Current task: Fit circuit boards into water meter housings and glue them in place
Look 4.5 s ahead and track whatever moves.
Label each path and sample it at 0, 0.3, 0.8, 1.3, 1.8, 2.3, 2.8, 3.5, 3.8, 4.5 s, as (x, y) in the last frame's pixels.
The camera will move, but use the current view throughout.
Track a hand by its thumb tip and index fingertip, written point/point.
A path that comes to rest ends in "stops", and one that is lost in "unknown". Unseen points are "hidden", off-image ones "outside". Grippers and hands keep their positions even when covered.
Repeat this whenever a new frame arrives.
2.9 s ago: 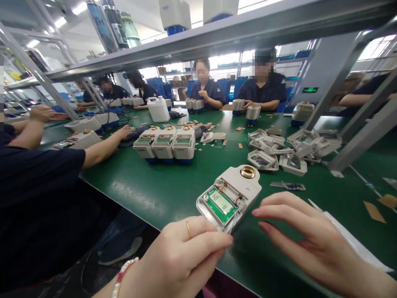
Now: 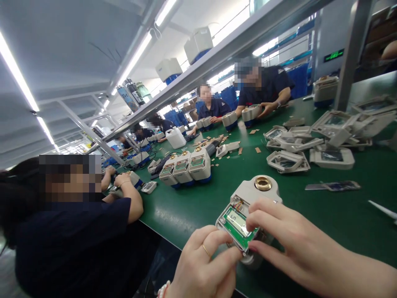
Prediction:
left hand: (226, 254)/(243, 252) (232, 256)/(241, 250) (236, 255)/(239, 252) (233, 252)/(231, 243) (229, 250)/(236, 244) (220, 253)/(235, 254) (234, 252)/(241, 262) (230, 249)/(237, 255) (231, 249)/(238, 252) (233, 251)/(239, 251)

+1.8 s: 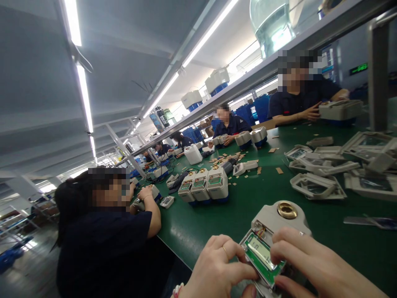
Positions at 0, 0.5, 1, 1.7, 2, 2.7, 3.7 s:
left hand: (252, 284)/(261, 278) (243, 285)/(260, 289) (259, 288)/outside (253, 282)/(263, 292) (255, 283)/(263, 288) (258, 285)/(265, 286) (268, 295)/(267, 292)

